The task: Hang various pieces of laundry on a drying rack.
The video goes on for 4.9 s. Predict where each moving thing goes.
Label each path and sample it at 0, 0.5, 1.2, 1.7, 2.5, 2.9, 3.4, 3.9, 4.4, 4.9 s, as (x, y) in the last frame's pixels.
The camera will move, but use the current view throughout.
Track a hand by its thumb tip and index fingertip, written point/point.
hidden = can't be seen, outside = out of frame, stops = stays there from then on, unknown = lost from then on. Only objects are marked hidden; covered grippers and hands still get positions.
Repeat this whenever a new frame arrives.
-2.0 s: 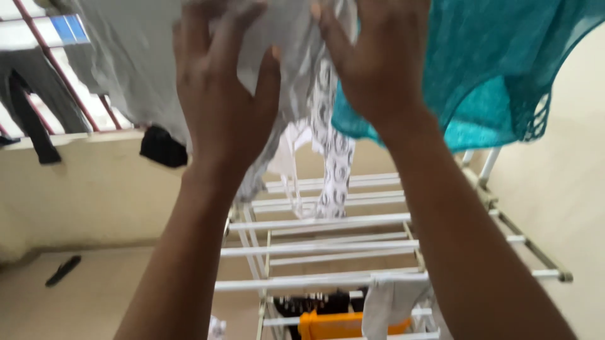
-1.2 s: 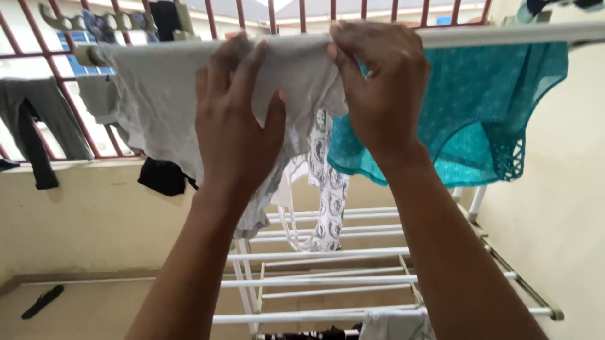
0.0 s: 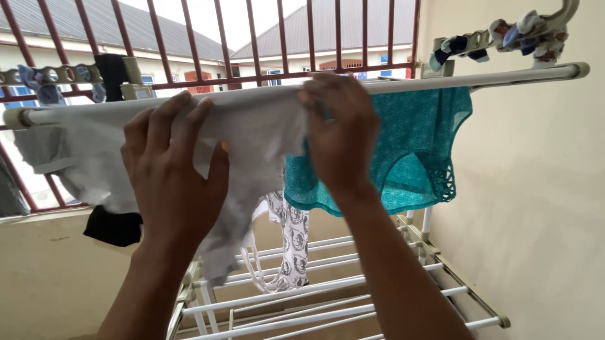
light gray baby bodysuit: (194, 161) (228, 162) (220, 238) stops
left hand: (222, 147)/(206, 104) (219, 149)/(192, 101) (249, 218)/(239, 191) outside/(281, 327) outside outside outside outside outside outside
right hand: (308, 93)/(308, 88) (330, 100)/(334, 91) (303, 202)/(311, 171) outside/(310, 318) outside/(303, 329) outside/(282, 327) outside outside outside outside

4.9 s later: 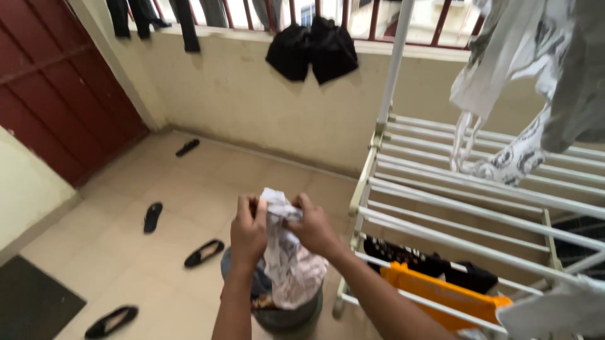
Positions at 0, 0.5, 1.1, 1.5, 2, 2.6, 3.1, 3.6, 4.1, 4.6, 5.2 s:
small white patterned garment: (279, 231) (298, 241) (340, 250) (407, 253) (491, 260) (523, 270) (504, 266) (511, 297) (454, 244) (458, 272) (461, 238)
left hand: (263, 200)/(258, 202) (270, 203)/(265, 204) (321, 219)/(314, 214) (382, 257)/(367, 247) (418, 255)/(408, 235) (439, 239)/(441, 200) (433, 243)/(425, 226) (502, 255)/(495, 224) (461, 204)/(456, 206) (481, 211)/(492, 210) (428, 189)/(414, 185)
right hand: (284, 224)/(294, 207) (291, 221)/(302, 210) (333, 202)/(334, 198) (429, 186)/(431, 187) outside outside outside (511, 254)/(504, 224) (526, 287)/(527, 269) (520, 315)/(498, 272) (573, 238)/(568, 221)

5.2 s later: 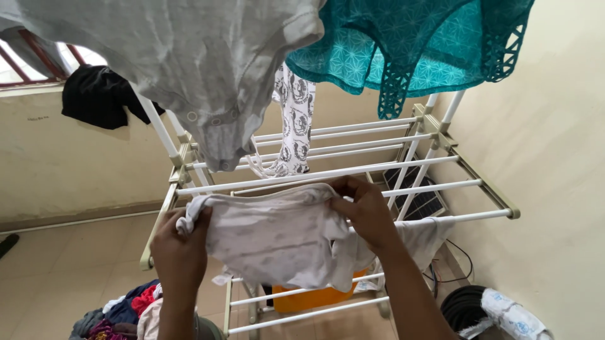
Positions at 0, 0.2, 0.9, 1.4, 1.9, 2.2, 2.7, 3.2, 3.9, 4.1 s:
small white patterned garment: (274, 236) (270, 233) (284, 261) (280, 265) (270, 270) (288, 262) (271, 263) stops
left hand: (206, 210)/(199, 210) (206, 205)/(197, 215) (232, 240)/(223, 222) (219, 241)/(221, 231) (224, 252)/(216, 246) (196, 265)/(188, 261) (104, 302)/(94, 293) (73, 333)/(64, 326) outside/(95, 323) outside/(96, 321)
right hand: (327, 207)/(324, 194) (322, 193)/(323, 180) (294, 237)/(305, 210) (291, 249)/(301, 233) (256, 247)/(258, 227) (219, 272)/(217, 253) (113, 314)/(114, 285) (82, 303)/(99, 284) (106, 327)/(121, 297) (110, 330)/(120, 298)

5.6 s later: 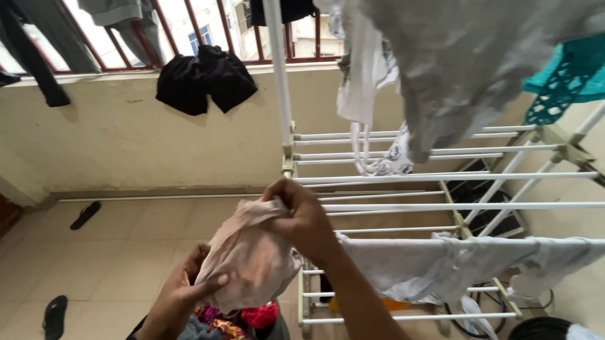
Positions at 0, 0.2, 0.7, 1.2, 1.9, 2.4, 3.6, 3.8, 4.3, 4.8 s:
pale pink underwear: (251, 257) (294, 260) (425, 230) (553, 274) outside outside outside (590, 220) (560, 196) (510, 209)
left hand: (226, 279)/(226, 251) (250, 264)/(249, 234) (322, 215)/(338, 205) (509, 248)/(496, 202) (585, 224)/(579, 221) (564, 197)/(547, 196) (571, 127)/(554, 127) (556, 177)/(554, 158) (513, 205)/(483, 178) (465, 205)/(450, 179)
right hand: (261, 223)/(263, 206) (336, 220)/(338, 193) (513, 175)/(507, 154) (566, 207)/(561, 179) outside outside outside (597, 206)/(578, 180) (597, 179)/(583, 146) (564, 197)/(554, 192)

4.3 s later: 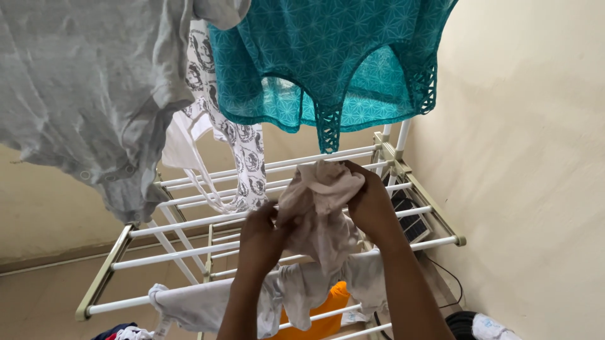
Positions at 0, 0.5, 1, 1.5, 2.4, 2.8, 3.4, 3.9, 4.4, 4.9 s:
pale pink underwear: (320, 208) (299, 224) (307, 237) (305, 224) (304, 243) (302, 245) (302, 243) (301, 241) (296, 241) (306, 241)
left hand: (298, 220)/(278, 199) (267, 226)/(259, 203) (271, 234)/(259, 231) (258, 207)/(251, 204) (280, 230)/(269, 231) (258, 236)/(260, 235) (244, 242)/(246, 237) (239, 244)/(243, 236) (236, 245)/(237, 234) (132, 264)/(134, 264)
right hand: (343, 189)/(331, 163) (343, 205)/(341, 201) (349, 230)/(349, 226) (351, 193)/(347, 190) (322, 226)/(332, 223) (333, 226)/(338, 224) (350, 227)/(352, 215) (352, 224)/(353, 214) (333, 225)/(337, 211) (190, 263)/(196, 252)

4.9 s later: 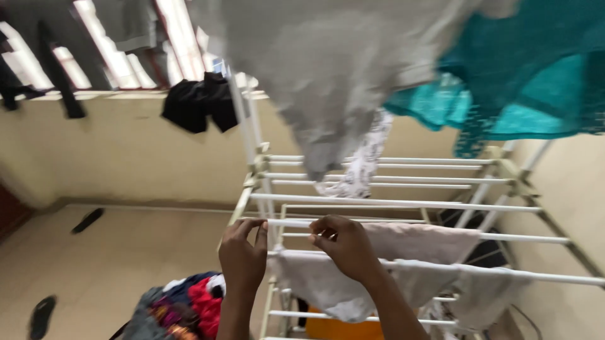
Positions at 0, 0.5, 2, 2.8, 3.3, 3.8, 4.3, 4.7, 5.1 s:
red underwear: (205, 304) (198, 300) (169, 297) (155, 258) (247, 229) (332, 239) (366, 260) (395, 252) (440, 262)
left hand: (265, 224)/(263, 224) (175, 271)/(173, 273) (157, 268)/(158, 273) (81, 239)/(99, 238) (229, 241)/(217, 221) (274, 222)/(282, 221) (323, 213)/(332, 207) (363, 211)/(362, 188) (454, 220)/(456, 192)
right hand: (312, 236)/(315, 228) (194, 275)/(199, 266) (150, 262)/(150, 258) (188, 223)/(187, 231) (239, 196)/(231, 182) (418, 181)/(413, 177) (473, 221)/(478, 211) (507, 248)/(498, 241) (486, 229)/(470, 223)

